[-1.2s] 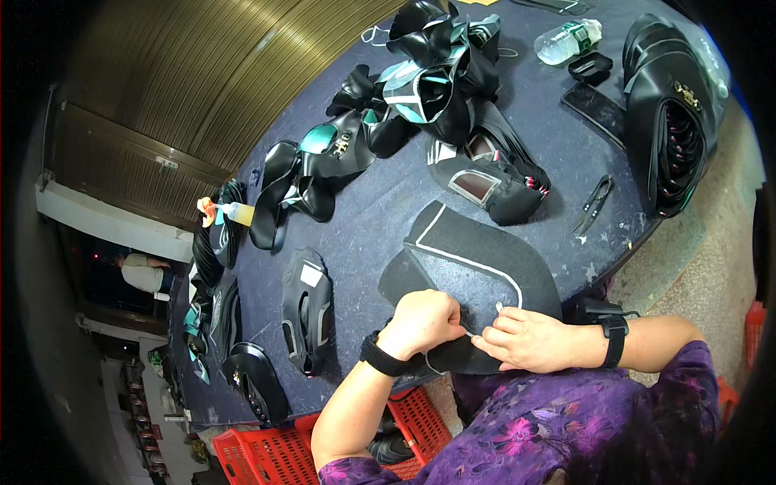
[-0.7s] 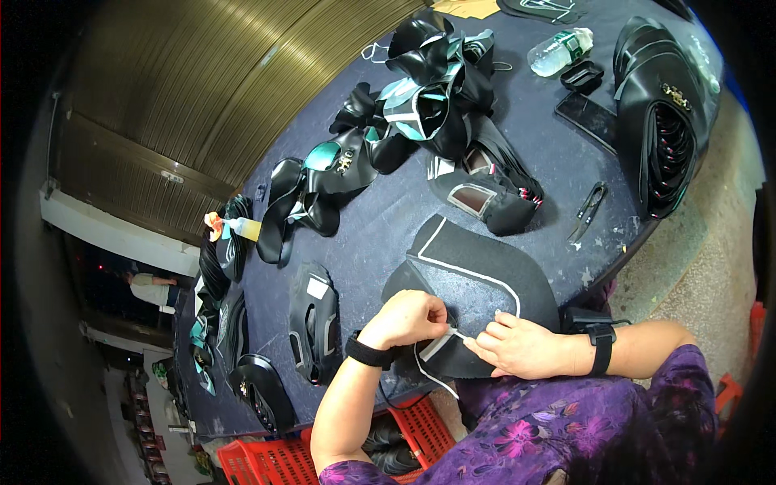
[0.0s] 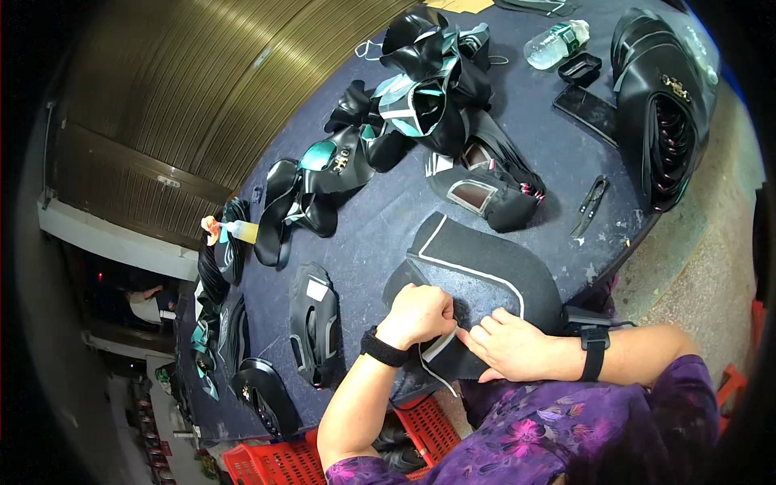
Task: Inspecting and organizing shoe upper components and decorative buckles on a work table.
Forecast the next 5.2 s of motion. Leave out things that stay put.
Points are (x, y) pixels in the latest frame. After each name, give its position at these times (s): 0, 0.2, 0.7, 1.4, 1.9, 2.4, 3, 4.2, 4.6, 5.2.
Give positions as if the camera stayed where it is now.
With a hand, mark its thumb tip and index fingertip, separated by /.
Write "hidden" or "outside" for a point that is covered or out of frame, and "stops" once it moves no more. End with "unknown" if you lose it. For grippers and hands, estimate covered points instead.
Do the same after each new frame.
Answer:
thin white reinforcing tape strip: (421, 349) (408, 343) (442, 309) (433, 299) (429, 297) (427, 292) (428, 291) (430, 292) (429, 291) (425, 286)
left hand: (450, 323)/(442, 318) (441, 321)/(432, 317) (434, 302)/(425, 298) (425, 292)/(416, 289) (423, 291)/(419, 290) (419, 282)/(412, 281) (420, 280)/(415, 279) (421, 278)/(414, 278) (423, 280)/(416, 279) (416, 277)/(399, 278)
right hand: (490, 379)/(467, 333) (482, 374)/(462, 330) (480, 373)/(464, 331) (474, 372)/(452, 333) stops

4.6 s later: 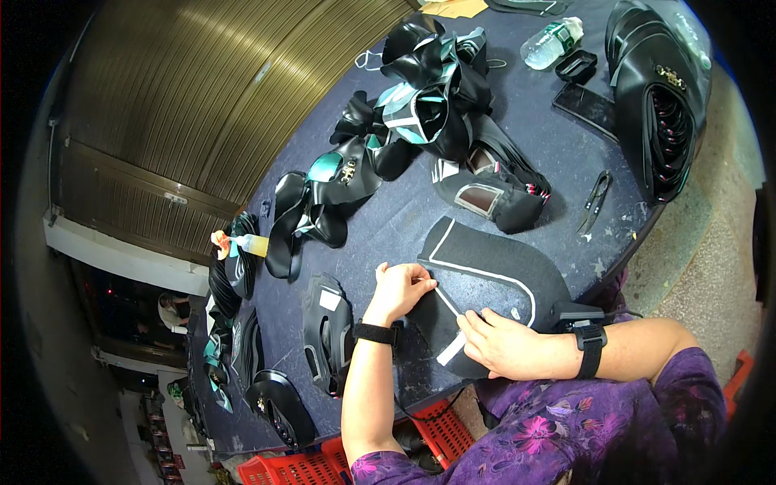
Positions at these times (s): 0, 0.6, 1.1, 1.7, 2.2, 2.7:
left hand: (435, 285)/(427, 285) (427, 283)/(411, 284) (415, 292)/(411, 281) (433, 301)/(423, 278) (425, 300)/(410, 271) (469, 365)/(466, 329)
right hand: (489, 371)/(471, 337) (490, 369)/(466, 337) (490, 370)/(471, 337) (491, 370)/(469, 337) (492, 370)/(467, 336) (534, 372)/(506, 335)

